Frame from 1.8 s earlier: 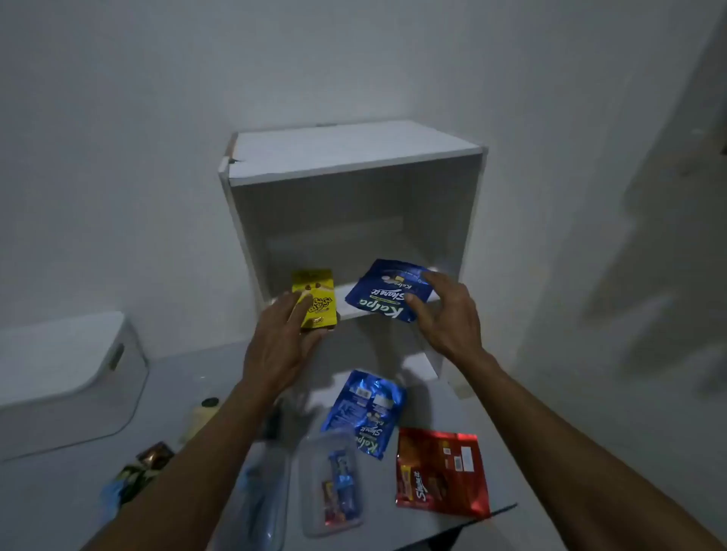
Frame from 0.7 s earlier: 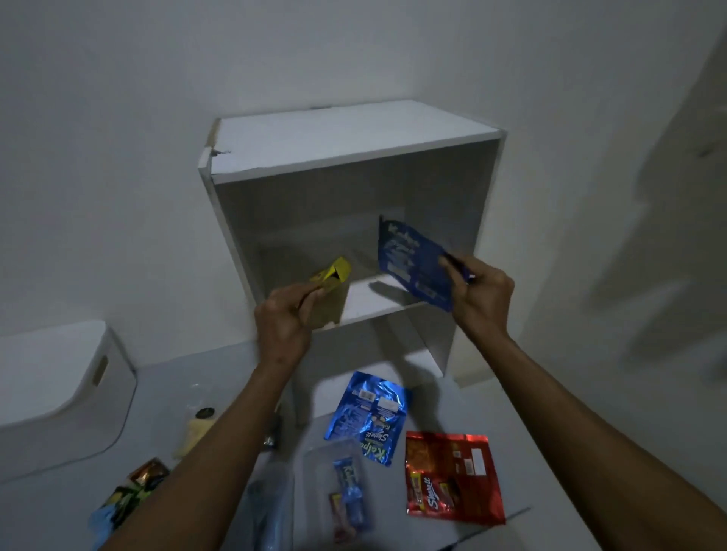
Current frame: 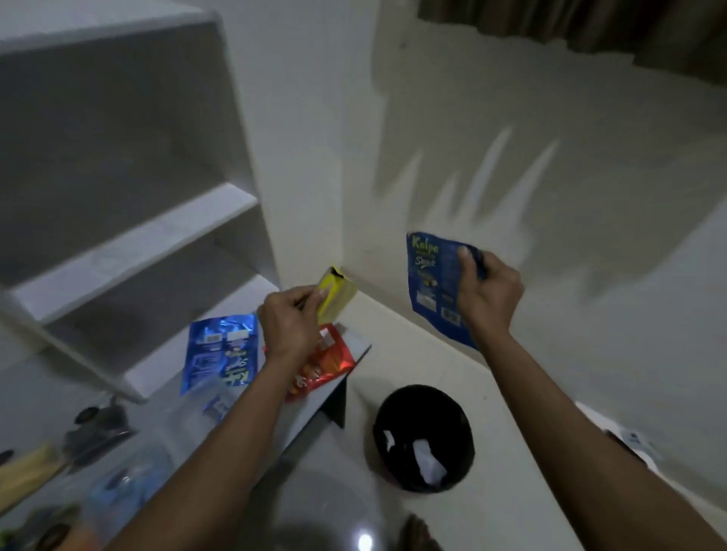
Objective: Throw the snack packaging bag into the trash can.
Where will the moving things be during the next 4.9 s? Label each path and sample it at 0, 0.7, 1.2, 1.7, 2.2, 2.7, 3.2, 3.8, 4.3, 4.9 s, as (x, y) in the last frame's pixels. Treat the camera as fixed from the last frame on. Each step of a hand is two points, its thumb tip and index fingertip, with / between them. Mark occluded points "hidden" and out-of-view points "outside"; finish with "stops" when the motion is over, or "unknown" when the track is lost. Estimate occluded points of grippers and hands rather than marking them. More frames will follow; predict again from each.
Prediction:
yellow snack package: (331, 292) (399, 412) (405, 430) (399, 428) stops
blue Kalpa snack pouch: (441, 287) (466, 399) (445, 419) (426, 452) stops
blue Kalpa snack pouch: (222, 353) (222, 353) (222, 353) (222, 353) (222, 353) (222, 353) (238, 361) (240, 370) (247, 354) (339, 302)
red snack pouch: (323, 359) (323, 359) (323, 359) (323, 359) (323, 359) (323, 359) (311, 366) (311, 380) (312, 362) (424, 281)
left hand: (322, 288)/(320, 289) (422, 383)/(426, 397) (429, 391)/(424, 395) (438, 366)/(424, 366) (348, 369)/(337, 365) (233, 364)/(219, 361) (222, 325)/(207, 313) (222, 325)/(215, 324) (220, 317)/(217, 324) (326, 272)/(322, 265)
right hand: (470, 249)/(461, 257) (495, 375)/(491, 384) (471, 389)/(471, 393) (474, 364)/(477, 364) (405, 344)/(409, 340) (329, 331)/(343, 319) (307, 333)/(311, 317) (320, 334)/(321, 329) (329, 332)/(333, 338) (456, 267)/(452, 272)

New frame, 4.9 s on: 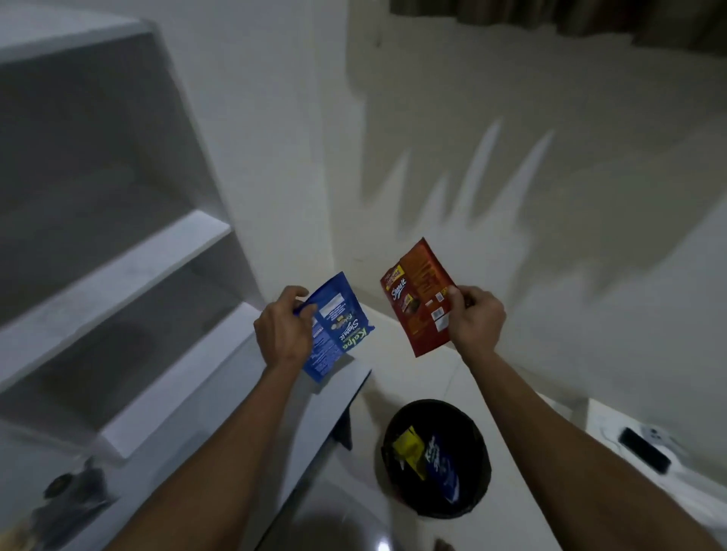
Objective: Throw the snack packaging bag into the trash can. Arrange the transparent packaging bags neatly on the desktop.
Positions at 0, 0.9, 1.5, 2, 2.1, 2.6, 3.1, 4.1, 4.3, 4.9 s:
blue Kalpa snack pouch: (333, 325) (403, 439) (418, 470) (418, 470) (418, 470) (418, 470) hidden hidden hidden hidden
red snack pouch: (421, 295) (459, 424) (446, 452) (446, 452) (446, 452) hidden hidden hidden hidden hidden
left hand: (311, 303)/(306, 296) (426, 395)/(426, 395) (435, 407)/(424, 409) (424, 387)/(412, 392) (412, 387)/(398, 388) outside outside outside outside outside
right hand: (456, 285)/(452, 289) (500, 390)/(495, 400) (490, 409)/(494, 411) (479, 371)/(481, 368) (465, 363)/(467, 358) (291, 550)/(289, 530) outside outside outside outside

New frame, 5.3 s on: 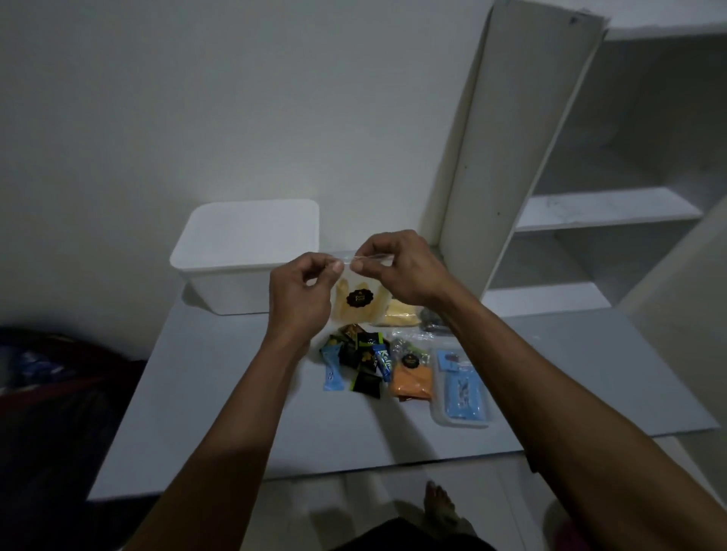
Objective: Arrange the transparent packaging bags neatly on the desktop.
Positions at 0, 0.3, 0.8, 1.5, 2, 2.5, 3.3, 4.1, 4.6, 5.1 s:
clear bag of wafer sticks: (360, 295) (357, 297) (339, 296) (340, 290) (344, 284) (354, 277) (360, 295) (360, 297) (342, 290) (338, 308)
left hand: (338, 263)/(340, 266) (337, 258)/(340, 262) (327, 256)/(328, 259) (323, 254)/(323, 253) (322, 246)/(323, 246) (330, 244)/(331, 246) (349, 255)/(351, 254) (336, 259)/(343, 270) (328, 260)/(337, 274) (315, 270)/(309, 263)
right hand: (353, 261)/(355, 263) (348, 258)/(350, 261) (346, 262)/(349, 262) (358, 257)/(360, 256) (365, 248)/(364, 247) (364, 238)/(367, 245) (361, 251)/(361, 258) (354, 265)/(355, 276) (357, 275)/(354, 281) (364, 284)/(362, 291)

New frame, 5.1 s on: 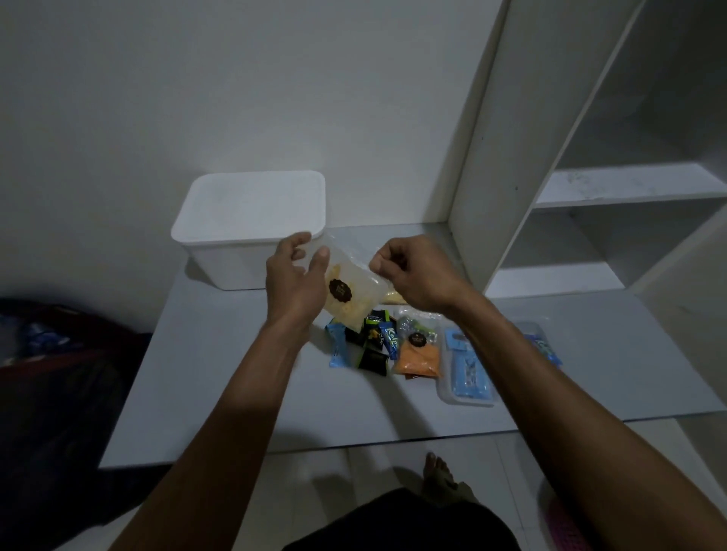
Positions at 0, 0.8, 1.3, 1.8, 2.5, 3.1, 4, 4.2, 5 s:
clear bag of wafer sticks: (346, 286) (381, 226) (369, 207) (365, 205) stops
clear bag of orange snacks: (418, 345) (418, 345) (418, 345) (418, 345) (418, 345) (417, 347) (362, 292) (351, 291) (342, 287)
left hand: (323, 245)/(316, 238) (361, 202)/(359, 201) (350, 197)/(349, 197) (348, 195)/(340, 201) (390, 311)/(386, 311) (401, 304)/(398, 308) (339, 250)/(341, 252) (329, 248)/(330, 251) (318, 244)/(324, 252)
right hand: (374, 261)/(372, 269) (407, 203)/(407, 209) (383, 190)/(385, 195) (378, 191)/(383, 194) (420, 308)/(418, 299) (435, 308)/(436, 301) (362, 243)/(366, 258) (350, 245)/(350, 259) (334, 244)/(339, 252)

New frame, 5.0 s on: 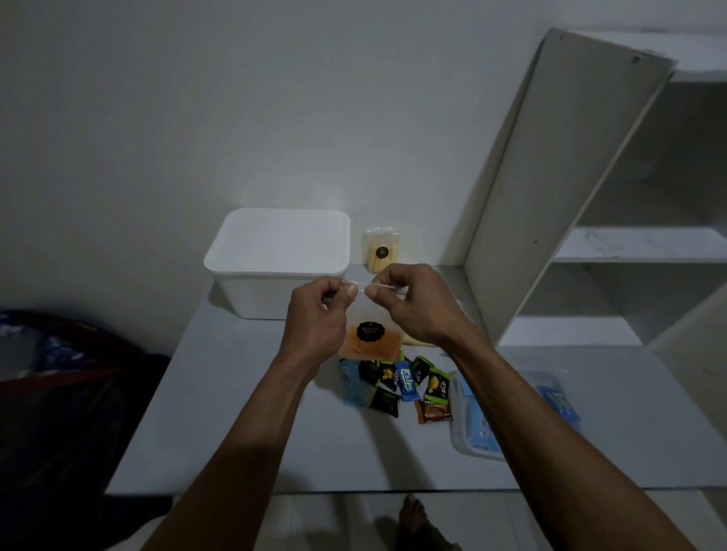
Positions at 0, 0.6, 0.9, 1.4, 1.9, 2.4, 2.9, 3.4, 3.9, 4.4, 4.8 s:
clear bag of orange snacks: (371, 327) (381, 323) (375, 322) (374, 315) (380, 315) (383, 315) (381, 317) (377, 320) (361, 307) (369, 321) (379, 331)
left hand: (351, 285)/(357, 293) (363, 278)/(367, 286) (361, 278)/(365, 284) (358, 273)/(361, 278) (364, 272)/(368, 273) (362, 272)/(364, 274) (365, 271)/(368, 273) (372, 273)/(376, 289) (351, 278)/(359, 288) (360, 281)/(367, 293) (361, 270)/(363, 267)
right hand: (367, 286)/(371, 294) (384, 281)/(386, 285) (392, 284)/(394, 286) (397, 280)/(403, 283) (377, 275)/(382, 278) (392, 278)/(403, 284) (390, 269)/(396, 285) (376, 277)/(380, 297) (381, 295)/(381, 308) (373, 287)/(377, 298) (389, 283)/(392, 299)

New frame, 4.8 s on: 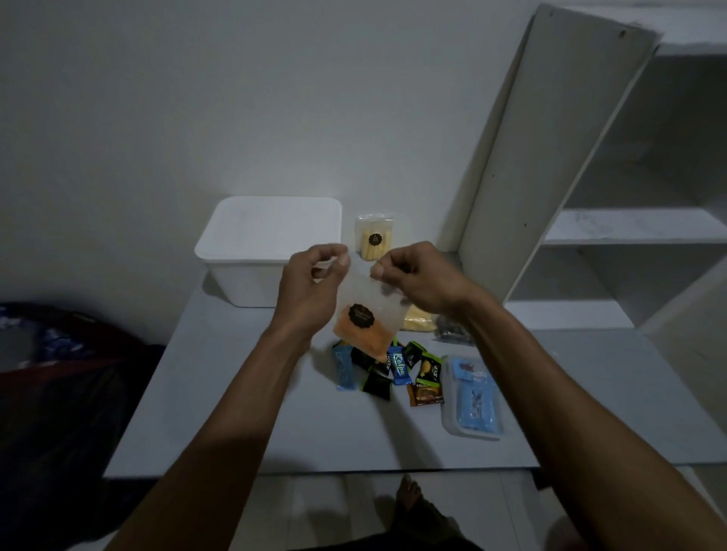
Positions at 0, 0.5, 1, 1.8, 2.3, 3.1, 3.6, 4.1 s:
clear bag of orange snacks: (366, 315) (367, 292) (394, 283) (430, 211) (427, 216) (422, 219) stops
clear bag of yellow snacks: (419, 318) (419, 318) (419, 318) (419, 318) (419, 318) (409, 308) (411, 273) (399, 274)
left hand: (345, 253)/(348, 251) (344, 250)/(346, 256) (366, 255)/(366, 258) (411, 215)/(414, 214) (410, 217)/(407, 219) (391, 269)/(391, 277) (387, 243)/(390, 248) (372, 227)/(374, 230)
right hand: (373, 266)/(376, 282) (402, 268)/(404, 277) (428, 255)/(429, 259) (447, 217)/(447, 221) (443, 221)/(443, 225) (424, 276)/(427, 269) (432, 245)/(434, 247) (396, 232)/(403, 231)

